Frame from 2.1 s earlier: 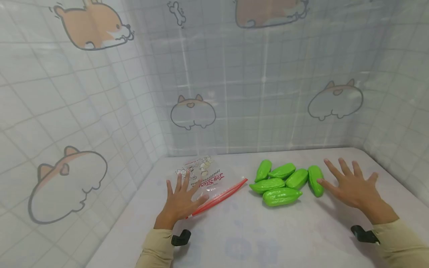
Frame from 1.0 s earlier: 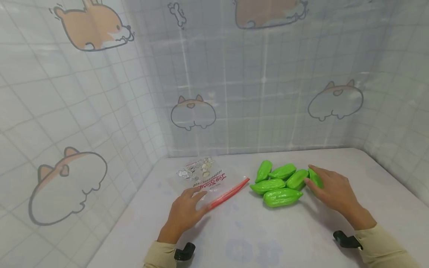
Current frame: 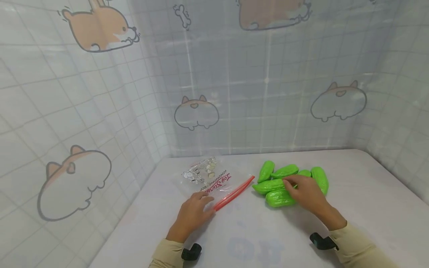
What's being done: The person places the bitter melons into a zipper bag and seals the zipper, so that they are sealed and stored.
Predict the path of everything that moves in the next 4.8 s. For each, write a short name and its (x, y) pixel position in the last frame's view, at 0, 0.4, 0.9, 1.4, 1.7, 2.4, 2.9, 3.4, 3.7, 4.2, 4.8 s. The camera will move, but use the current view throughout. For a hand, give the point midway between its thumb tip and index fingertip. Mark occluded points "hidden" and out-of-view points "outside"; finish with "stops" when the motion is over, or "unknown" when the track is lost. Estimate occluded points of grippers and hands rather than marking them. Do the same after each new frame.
left hand: (205, 206) (204, 206) (205, 203) (208, 203) (211, 203) (213, 206) (211, 195) (210, 197) (207, 198) (207, 198) (210, 199)
right hand: (276, 183) (259, 185) (234, 198) (225, 201) (223, 202) (223, 203) (224, 209) stops

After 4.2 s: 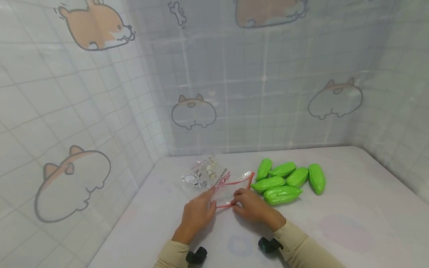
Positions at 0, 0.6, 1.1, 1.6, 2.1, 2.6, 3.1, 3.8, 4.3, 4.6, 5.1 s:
right hand: (224, 208) (225, 207) (225, 207) (225, 206) (225, 203) (234, 200) (249, 193) (271, 185) (274, 189) (275, 190) (275, 193)

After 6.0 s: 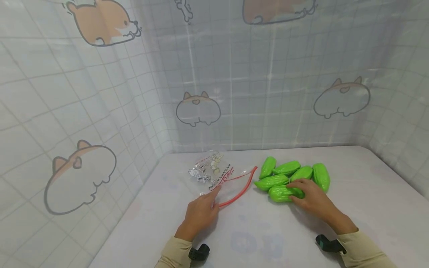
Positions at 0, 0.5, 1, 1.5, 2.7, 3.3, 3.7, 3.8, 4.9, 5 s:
green bitter melon: (286, 194) (286, 193) (285, 194) (283, 195) (276, 192) (274, 192) (272, 192) (271, 192) (263, 195) (262, 195)
right hand: (281, 194) (281, 194) (282, 194) (279, 194) (273, 192) (270, 194) (269, 194) (268, 194) (258, 197) (257, 197)

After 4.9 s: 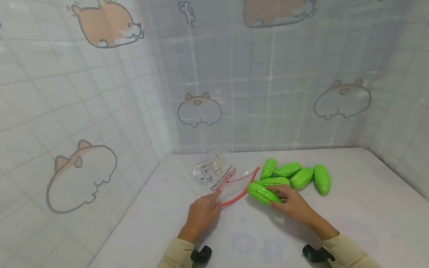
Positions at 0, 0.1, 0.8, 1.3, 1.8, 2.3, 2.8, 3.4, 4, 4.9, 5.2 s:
green bitter melon: (265, 195) (264, 195) (257, 194) (253, 192) (249, 192) (246, 191) (245, 188) (243, 186) stops
right hand: (260, 197) (258, 198) (251, 196) (246, 193) (243, 193) (238, 191) (238, 191) (237, 191) (237, 190) (239, 199) (237, 204)

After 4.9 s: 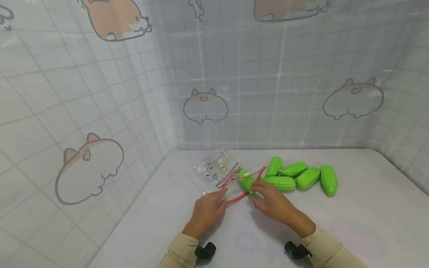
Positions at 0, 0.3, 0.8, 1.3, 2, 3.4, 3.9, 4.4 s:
green bitter melon: (247, 182) (246, 181) (245, 178) (244, 176) (241, 172) stops
right hand: (243, 197) (242, 202) (237, 200) (237, 200) (236, 202) (251, 192) (266, 184) (276, 180)

